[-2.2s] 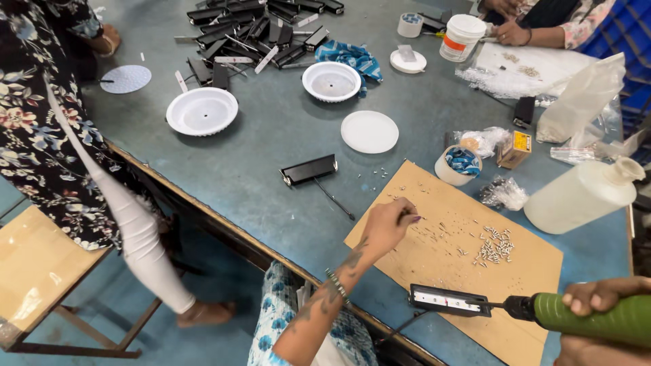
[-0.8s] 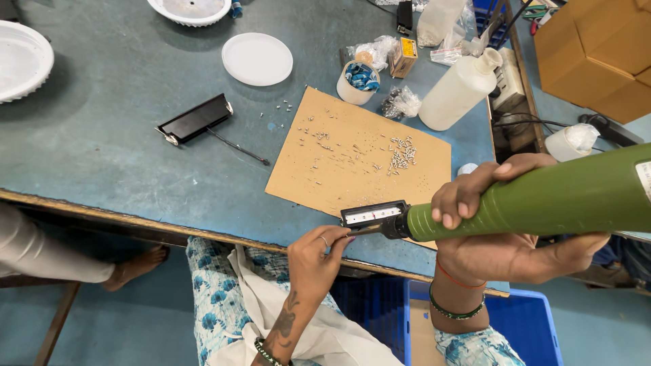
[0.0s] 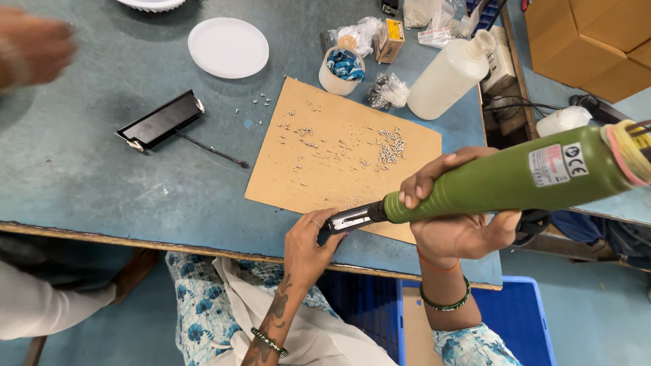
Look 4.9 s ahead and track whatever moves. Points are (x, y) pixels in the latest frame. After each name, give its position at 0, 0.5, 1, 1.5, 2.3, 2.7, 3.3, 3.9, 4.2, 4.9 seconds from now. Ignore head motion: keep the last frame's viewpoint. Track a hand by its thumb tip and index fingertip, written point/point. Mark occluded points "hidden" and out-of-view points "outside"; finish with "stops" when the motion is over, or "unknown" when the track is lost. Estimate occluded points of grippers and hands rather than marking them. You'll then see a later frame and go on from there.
green electric screwdriver: (509, 180) (505, 181) (482, 173) (462, 170) (504, 183) (493, 180) (480, 182) (478, 167) (487, 180) (489, 176)
black light housing with white LED strip: (352, 220) (351, 220) (349, 221) (347, 221) (354, 215) (354, 216) (358, 220) (359, 220) (365, 221) (363, 224)
left hand: (343, 232)/(335, 210) (342, 231)/(334, 210) (341, 231)/(335, 209) (336, 231)/(334, 209) (338, 232)/(351, 209) (338, 233)/(355, 210) (341, 234)/(344, 202) (341, 233)/(346, 207) (347, 235)/(349, 210) (347, 235)/(351, 212)
right hand: (523, 218)/(449, 171) (520, 219)/(448, 173) (494, 209)/(426, 167) (476, 201)/(411, 166) (523, 219)/(448, 171) (515, 217)/(441, 173) (496, 211)/(430, 170) (494, 207)/(435, 156) (505, 220)/(444, 168) (504, 215)/(441, 168)

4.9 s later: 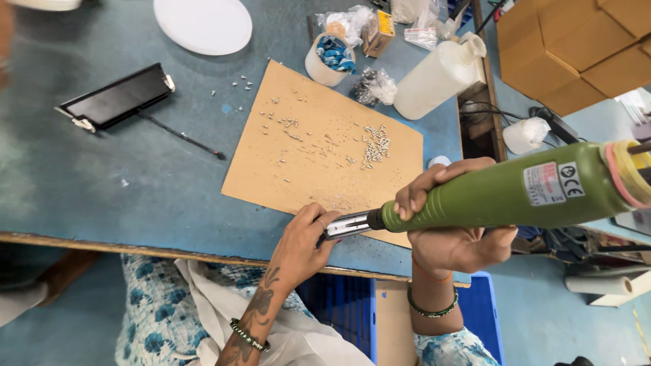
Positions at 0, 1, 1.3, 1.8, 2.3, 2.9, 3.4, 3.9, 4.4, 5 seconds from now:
green electric screwdriver: (503, 193) (496, 184) (480, 184) (483, 194) (530, 207) (537, 206) (528, 199) (515, 199) (513, 204) (510, 207)
black light housing with white LED strip: (348, 226) (348, 226) (356, 219) (354, 219) (355, 223) (357, 224) stops
left hand: (332, 237)/(339, 213) (333, 240)/(339, 214) (330, 242)/(340, 210) (330, 242)/(340, 210) (329, 243)/(353, 210) (332, 244)/(345, 212) stops
right hand: (524, 236)/(448, 179) (526, 227)/(443, 175) (554, 248)/(451, 179) (538, 251)/(450, 179) (600, 268)/(500, 190) (581, 254)/(491, 185) (574, 248)/(484, 181) (582, 253)/(482, 190) (583, 259)/(488, 188) (570, 259)/(486, 187)

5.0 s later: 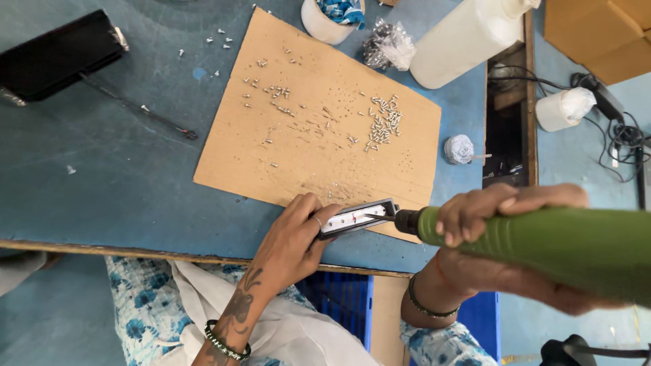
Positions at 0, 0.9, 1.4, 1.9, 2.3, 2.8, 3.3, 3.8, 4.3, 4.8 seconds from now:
green electric screwdriver: (544, 238) (572, 228) (564, 233) (530, 230) (579, 212) (603, 234) (585, 217) (601, 246) (589, 274) (576, 277)
left hand: (322, 242)/(339, 206) (322, 240)/(340, 206) (320, 245)/(339, 209) (320, 241)/(337, 200) (324, 238)/(336, 206) (335, 236)/(336, 207) stops
right hand: (619, 324)/(516, 205) (643, 312)/(509, 209) (635, 323)/(516, 197) (622, 320)/(526, 205) outside/(532, 195) outside/(538, 204) (638, 278)/(518, 191) (650, 308)/(530, 214) (614, 346)/(502, 224) (622, 353)/(500, 229)

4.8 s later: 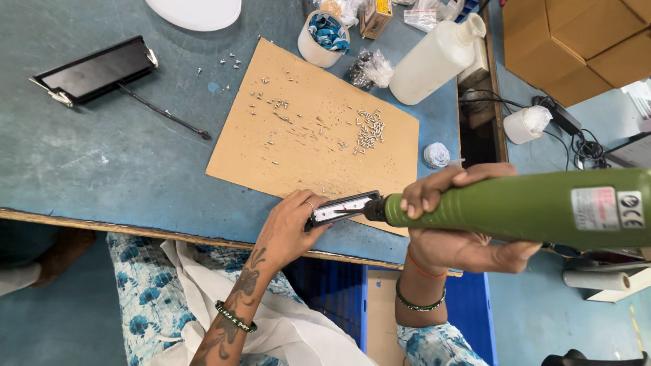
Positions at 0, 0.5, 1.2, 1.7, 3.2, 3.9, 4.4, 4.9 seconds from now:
green electric screwdriver: (519, 207) (515, 205) (500, 193) (496, 205) (483, 198) (461, 187) (471, 187) (484, 164)
black light housing with white LED strip: (343, 208) (343, 208) (343, 204) (343, 198) (344, 194) (346, 196) stops
left hand: (328, 226)/(326, 201) (327, 225)/(328, 202) (326, 223)/(327, 197) (326, 219)/(329, 191) stops
right hand: (554, 255)/(462, 183) (552, 255)/(458, 185) (556, 251)/(455, 181) (573, 262)/(485, 202) (578, 237)/(485, 170) (510, 200)/(481, 161) (542, 237)/(456, 178) (552, 223)/(455, 158)

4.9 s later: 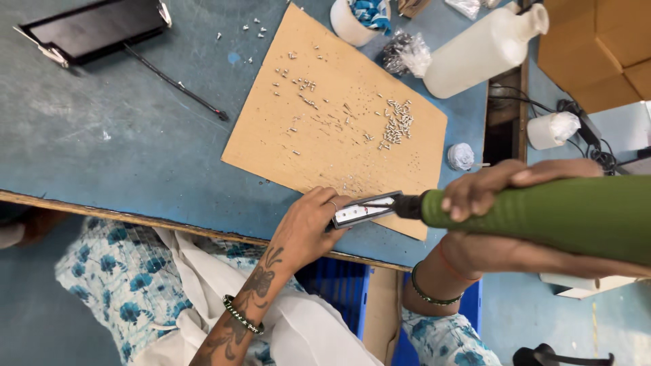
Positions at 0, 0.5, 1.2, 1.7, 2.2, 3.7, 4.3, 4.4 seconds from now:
green electric screwdriver: (549, 213) (575, 230) (619, 264) (617, 263) (592, 251) (531, 242) stops
right hand: (624, 301)/(514, 198) (648, 326)/(547, 216) outside/(586, 231) outside/(538, 220) (632, 311)/(517, 211) (612, 311)/(510, 216) (617, 310)/(531, 220) (616, 307)/(530, 221)

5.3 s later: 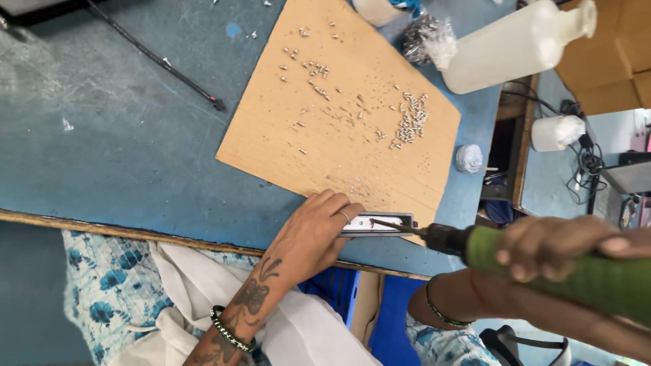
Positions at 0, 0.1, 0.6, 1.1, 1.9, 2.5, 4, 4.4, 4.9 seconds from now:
green electric screwdriver: (565, 269) (589, 279) (588, 287) (590, 286) (585, 283) (577, 277) outside (604, 296) (602, 292)
black light housing with white LED strip: (372, 224) (374, 225) (377, 227) (377, 227) (377, 226) (375, 225) (360, 201) stops
left hand: (345, 238)/(362, 209) (345, 240)/(362, 211) (347, 242)/(365, 212) (347, 242)/(365, 212) (347, 241)/(365, 211) (344, 242)/(365, 211) (345, 225)/(337, 209) stops
right hand: outside/(607, 246) outside/(631, 259) outside/(583, 264) outside/(576, 269) outside/(570, 265) outside/(588, 249) outside/(580, 275) (617, 348)/(558, 258) (614, 346)/(553, 254)

